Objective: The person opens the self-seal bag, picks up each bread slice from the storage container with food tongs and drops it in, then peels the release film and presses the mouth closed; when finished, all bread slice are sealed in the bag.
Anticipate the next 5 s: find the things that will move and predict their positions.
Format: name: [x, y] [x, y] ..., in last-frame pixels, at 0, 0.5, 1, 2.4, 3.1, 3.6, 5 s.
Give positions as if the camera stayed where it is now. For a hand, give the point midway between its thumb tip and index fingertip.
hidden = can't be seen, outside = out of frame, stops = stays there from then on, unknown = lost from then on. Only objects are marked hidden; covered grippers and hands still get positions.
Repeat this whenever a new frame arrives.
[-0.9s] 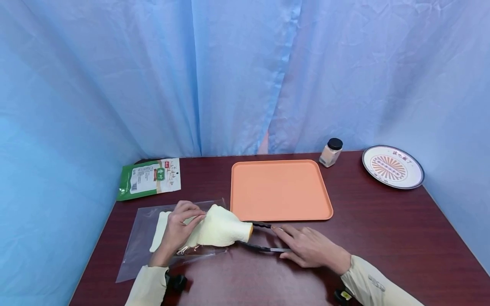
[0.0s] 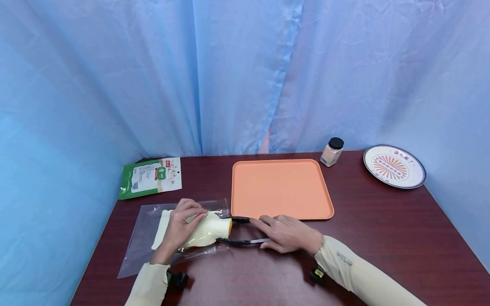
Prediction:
black and steel food tongs: [251, 232] [240, 227] [231, 226] [221, 227] [221, 227] [221, 227] [261, 227]
white bread slice: [204, 229] [196, 229] [188, 229] [182, 229] stops
right hand: [258, 232] [247, 227] [238, 227] [227, 226] [228, 225] [229, 225] [264, 225]

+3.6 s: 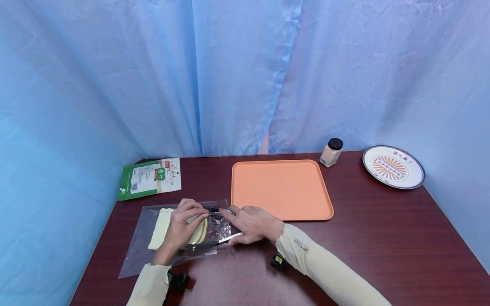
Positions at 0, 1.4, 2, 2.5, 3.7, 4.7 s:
black and steel food tongs: [220, 228] [261, 228] [294, 223] [332, 218] [379, 217] [378, 225]
right hand: [228, 225] [264, 226] [295, 221] [334, 217] [381, 218] [353, 205]

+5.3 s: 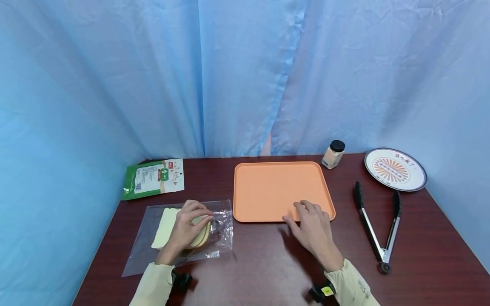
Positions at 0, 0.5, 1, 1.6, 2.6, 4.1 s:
left hand: [218, 215] [219, 213] [216, 200] [223, 199] stops
right hand: [293, 209] [273, 203] [255, 194] [238, 194] [232, 197] [236, 196]

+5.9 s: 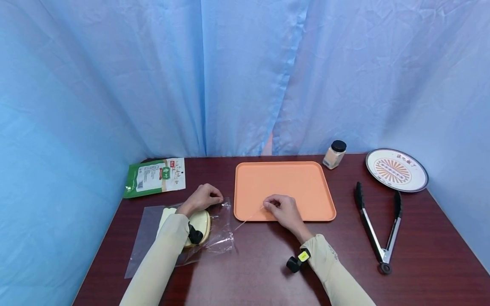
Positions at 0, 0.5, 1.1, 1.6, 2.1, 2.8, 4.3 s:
thin release film strip: [243, 223] [251, 224] [260, 226] [273, 231] [295, 233] [313, 246] [315, 244]
left hand: [227, 200] [227, 200] [227, 200] [227, 200] [227, 200] [226, 200] [214, 195]
right hand: [268, 203] [276, 204] [288, 207] [300, 211] [326, 218] [340, 225] [257, 249]

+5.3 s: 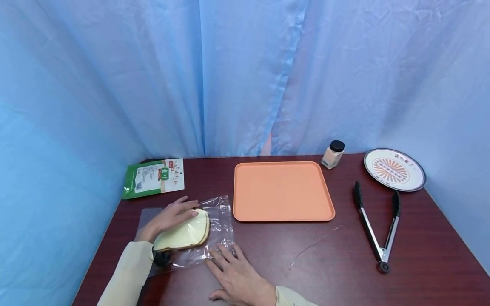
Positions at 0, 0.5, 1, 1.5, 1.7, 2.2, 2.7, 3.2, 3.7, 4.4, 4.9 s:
white bread slice: [183, 230] [180, 241] [178, 251] [180, 254] [180, 253] [178, 253] [178, 253] [178, 252] [179, 235] [194, 235] [198, 238]
white bread slice: hidden hidden hidden hidden hidden hidden hidden hidden [178, 228] [190, 227] [193, 231]
clear self-seal bag: [183, 235] [183, 248] [184, 254] [187, 256] [187, 255] [185, 255] [185, 254] [185, 252] [182, 230] [184, 224] [188, 221]
left hand: [203, 207] [187, 219] [175, 234] [175, 241] [174, 240] [164, 216] [169, 219] [166, 220] [149, 210] [145, 215] [149, 215]
right hand: [212, 274] [220, 254] [217, 240] [216, 230] [217, 228] [227, 219] [222, 222] [219, 221] [215, 207] [226, 203] [228, 204]

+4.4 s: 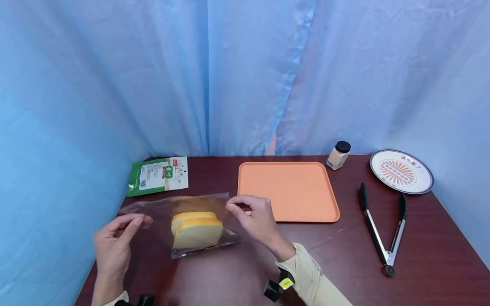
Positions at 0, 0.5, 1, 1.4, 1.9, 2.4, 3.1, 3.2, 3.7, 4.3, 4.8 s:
white bread slice: [198, 235] [202, 238] [201, 242] [195, 267] [201, 250] [202, 244] stops
white bread slice: [194, 226] [197, 230] [194, 233] [189, 259] [198, 256] [199, 250] stops
clear self-seal bag: [188, 224] [193, 221] [190, 228] [190, 249] [202, 239] stops
left hand: [150, 214] [154, 214] [149, 219] [146, 227] [172, 209] [180, 206] [182, 199] [181, 200] [181, 197] stops
right hand: [231, 204] [233, 204] [234, 212] [234, 220] [234, 203] [234, 201] [229, 189] stops

